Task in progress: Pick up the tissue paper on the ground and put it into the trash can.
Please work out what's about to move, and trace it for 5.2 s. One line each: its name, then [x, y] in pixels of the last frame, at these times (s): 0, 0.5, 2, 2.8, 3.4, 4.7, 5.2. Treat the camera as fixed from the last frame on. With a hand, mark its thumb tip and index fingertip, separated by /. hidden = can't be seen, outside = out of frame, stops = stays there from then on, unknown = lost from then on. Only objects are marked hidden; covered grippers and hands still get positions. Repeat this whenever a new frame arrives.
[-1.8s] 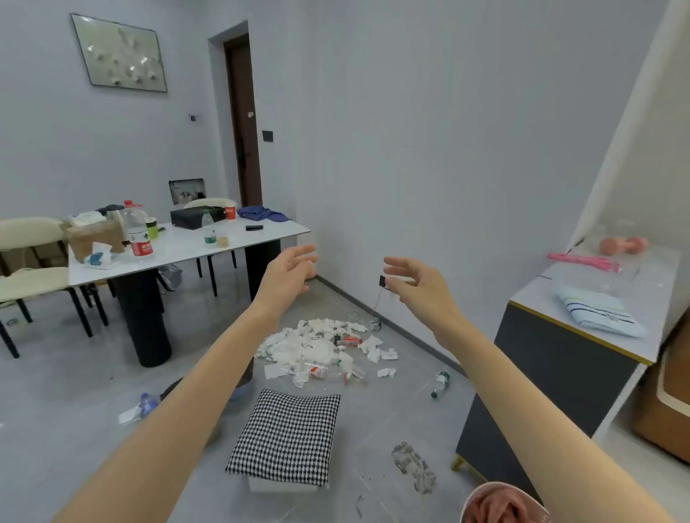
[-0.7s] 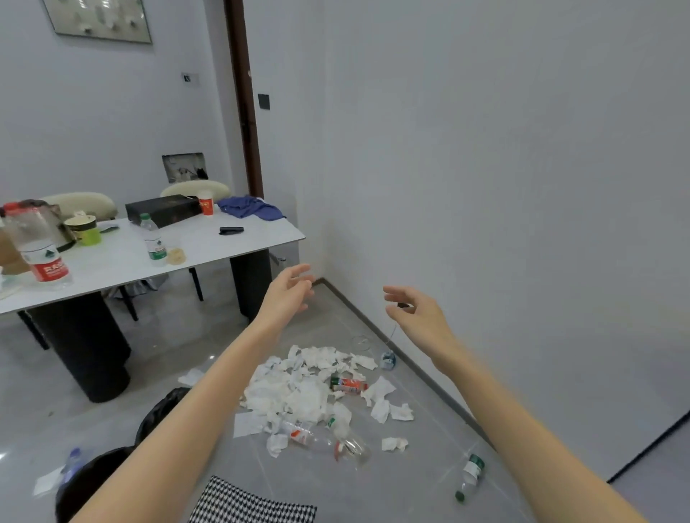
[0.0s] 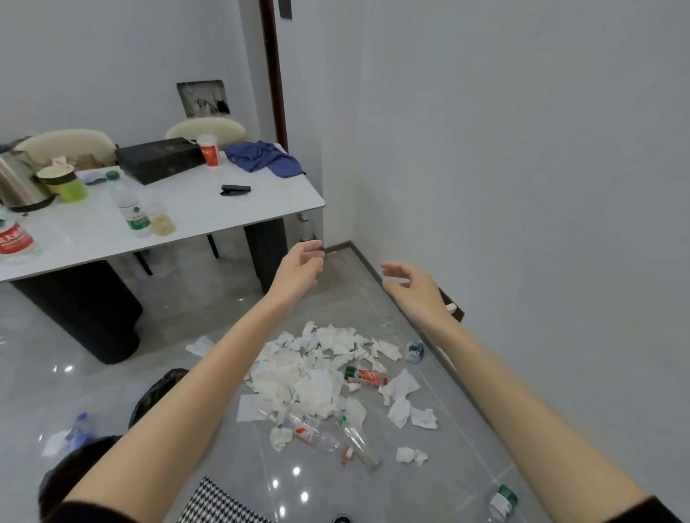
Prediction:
white tissue piece: hidden hidden hidden hidden [314, 383] [253, 348] [205, 371]
left hand: [318, 260]/[321, 241] [307, 226]/[306, 217] [272, 295]/[276, 293] [293, 346]/[298, 343] [290, 368]/[295, 363] [250, 358]/[248, 348] [190, 369]/[193, 369]
right hand: [385, 278]/[379, 261] [361, 237]/[355, 227] [298, 311]/[300, 307] [311, 354]/[312, 348] [311, 391]/[316, 378] [254, 345]/[251, 343] [213, 370]/[212, 368]

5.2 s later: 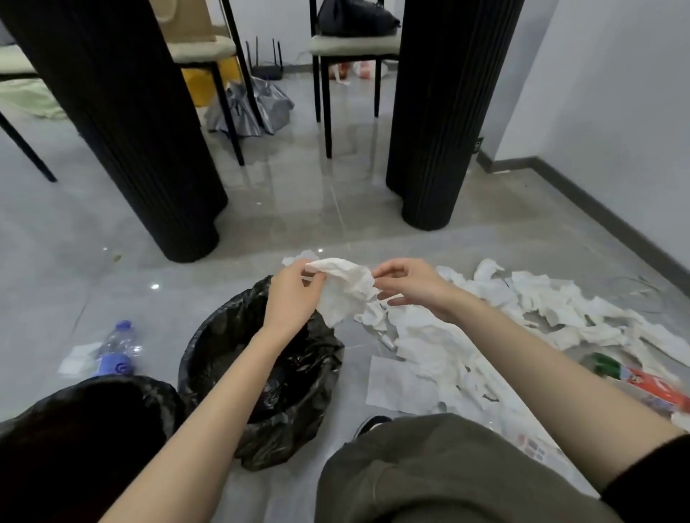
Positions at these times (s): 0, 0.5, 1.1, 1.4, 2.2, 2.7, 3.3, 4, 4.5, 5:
mesh trash can with black liner: [262, 372] [262, 368] [299, 326] [359, 304] [372, 306] stops
white tissue piece: [343, 286] [308, 312] [327, 320] [382, 305] [371, 321] stops
crumpled white tissue: hidden hidden hidden hidden hidden hidden [451, 402] [448, 386] [425, 397] [424, 407]
left hand: [322, 270]/[326, 271] [318, 334]/[296, 322] [352, 346]/[350, 329] [402, 335]/[401, 323] [460, 275]/[465, 265] [474, 337]/[478, 331] [423, 388]/[425, 374] [454, 383]/[450, 366] [427, 393]/[425, 387] [427, 408]/[427, 404]
right hand: [372, 283]/[371, 280] [368, 316]/[365, 311] [414, 316]/[407, 311] [460, 320]/[454, 314] [506, 337]/[494, 326] [519, 363]/[504, 351] [470, 395]/[461, 392] [460, 393]/[464, 386] [463, 428]/[461, 423] [467, 475]/[461, 445]

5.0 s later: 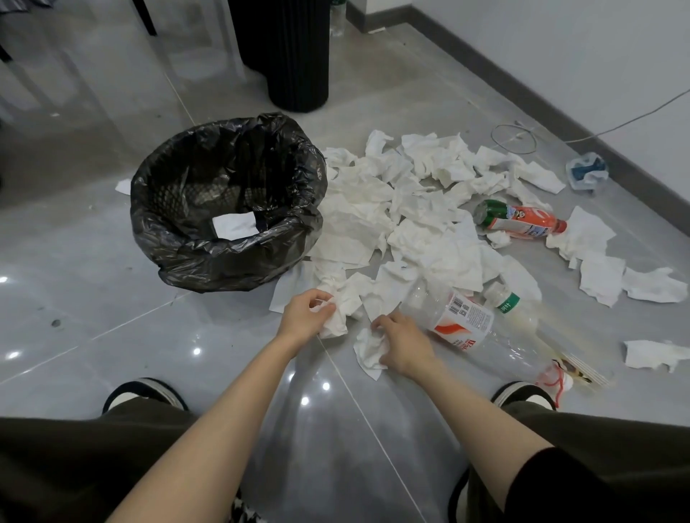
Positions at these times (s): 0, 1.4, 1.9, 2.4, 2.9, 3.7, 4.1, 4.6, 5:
crumpled white tissue: [339, 305] hidden [229, 223] [229, 223] [229, 223] hidden hidden hidden hidden
crumpled white tissue: [371, 349] hidden [237, 227] [237, 227] [237, 227] hidden hidden hidden hidden
small wadded white tissue: hidden [333, 283] [333, 283] [337, 284] [342, 269] [235, 151] hidden hidden hidden
long white tissue piece: hidden [369, 297] [369, 297] [363, 302] [368, 294] [320, 163] [277, 193] [234, 223] [234, 223]
flat square white tissue: [291, 289] [291, 289] [291, 289] [291, 289] [291, 289] [291, 289] [291, 289] [291, 289] [323, 290]
small clear plastic tube: hidden hidden hidden hidden hidden [340, 313] [340, 313] [340, 313] [337, 298]
left hand: [333, 304]/[334, 299] [234, 178]/[232, 155] [340, 256]/[351, 248] [336, 286]/[337, 271] [343, 270]/[344, 257] [240, 156]/[234, 137] [220, 166]/[213, 130] [333, 238]/[347, 221] [303, 294]/[309, 274]
right hand: [387, 352]/[377, 327] [283, 184]/[283, 159] [391, 274]/[384, 265] [368, 304]/[372, 277] [379, 277]/[376, 276] [324, 174]/[319, 169] [278, 187]/[277, 164] [377, 258]/[374, 249] [346, 308]/[348, 292]

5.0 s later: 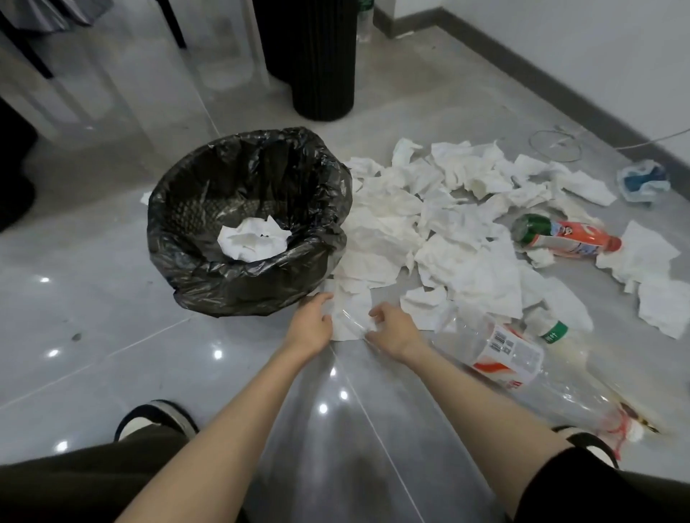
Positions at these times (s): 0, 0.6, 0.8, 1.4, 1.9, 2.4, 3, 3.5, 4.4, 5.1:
gray trash can with black liner: outside outside outside outside outside outside outside outside outside [73, 313]
flat square white tissue: [345, 313] [350, 342] [351, 335] [337, 220] [254, 224] stops
small clear plastic tube: [360, 325] [381, 320] [386, 312] [413, 265] [327, 225] hidden hidden outside hidden hidden
left hand: [323, 316]/[330, 294] [336, 331]/[338, 326] [334, 322]/[337, 314] [297, 203]/[307, 190] [243, 204]/[229, 183] outside outside outside outside outside
right hand: [369, 333]/[372, 314] [388, 338]/[393, 324] [390, 329]/[396, 317] [405, 266]/[415, 250] [338, 223]/[347, 204] outside outside outside [1, 409]/outside [77, 317]/[119, 301]

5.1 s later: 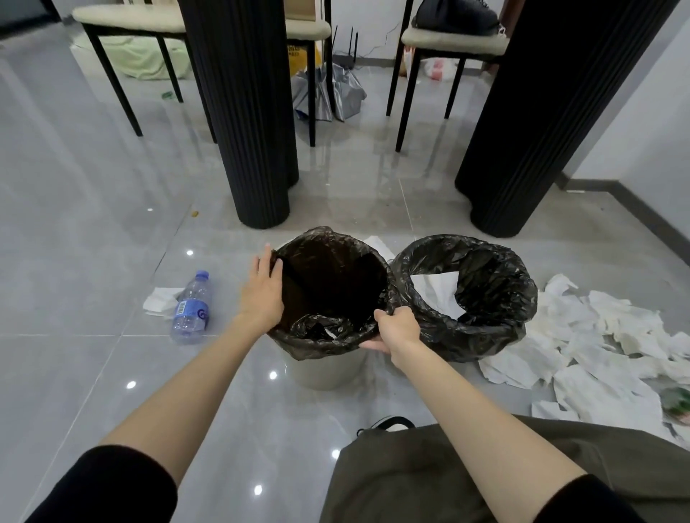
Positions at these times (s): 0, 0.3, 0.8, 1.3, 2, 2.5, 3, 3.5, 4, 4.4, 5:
gray trash can with black liner: [329, 302] [326, 300] [325, 301] [322, 302] [296, 268] stops
small white tissue scrap: [559, 424] [559, 424] [559, 424] [559, 424] [559, 424] [559, 424] [559, 424] [559, 424] [559, 424] [554, 429] [544, 423]
left hand: [274, 292]/[278, 256] [265, 254]/[262, 250] [251, 270]/[252, 278] [244, 271]/[251, 269] [325, 253]/[331, 237] [491, 208]/[499, 190] outside [545, 362]/[547, 357] [528, 416]/[530, 404] [523, 405]/[527, 394] [551, 414]/[539, 398]
right hand: [376, 311]/[385, 311] [378, 309]/[388, 308] [378, 308]/[384, 309] [378, 295]/[384, 310] [383, 298]/[383, 287] [547, 263]/[544, 254] outside/[685, 343] [607, 410]/[586, 402] [578, 444]/[575, 430] [563, 441]/[567, 419] [542, 419]/[554, 424]

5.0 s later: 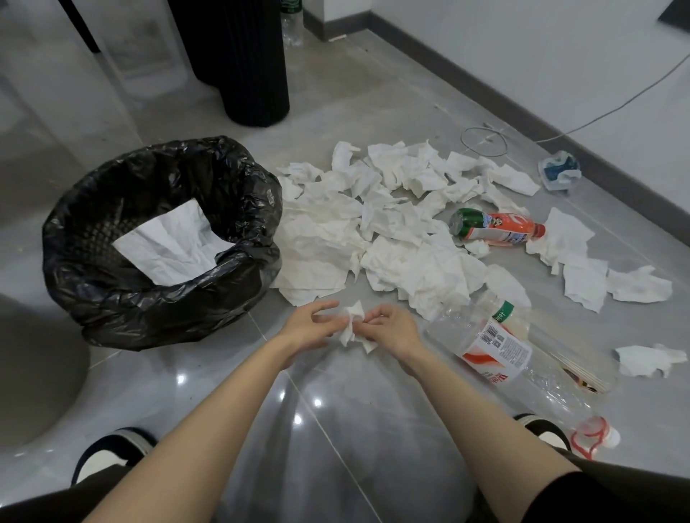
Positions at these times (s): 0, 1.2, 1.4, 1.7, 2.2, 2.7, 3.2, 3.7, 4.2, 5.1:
small white tissue scrap: [355, 326] [346, 308] [344, 313] [336, 319] [332, 322] [267, 193] [239, 210] [216, 223] stops
crumpled white tissue: [426, 301] [414, 296] [395, 332] [380, 337] [386, 337] [335, 186] [262, 215] [196, 242] stops
left hand: [350, 318]/[342, 302] [343, 295]/[339, 295] [340, 298]/[337, 299] [333, 309]/[329, 309] [329, 309]/[325, 311] [243, 182]/[243, 191] [176, 209]/[153, 175] [343, 257]/[343, 233] [343, 278]/[343, 262] [336, 279]/[339, 263]
right hand: [348, 326]/[362, 322] [410, 313]/[425, 290] [423, 309]/[424, 309] [375, 334]/[379, 315] [378, 335]/[387, 331] [310, 191]/[325, 188] [264, 210]/[253, 182] [400, 280]/[395, 264] [388, 290]/[376, 273] [405, 271]/[399, 269]

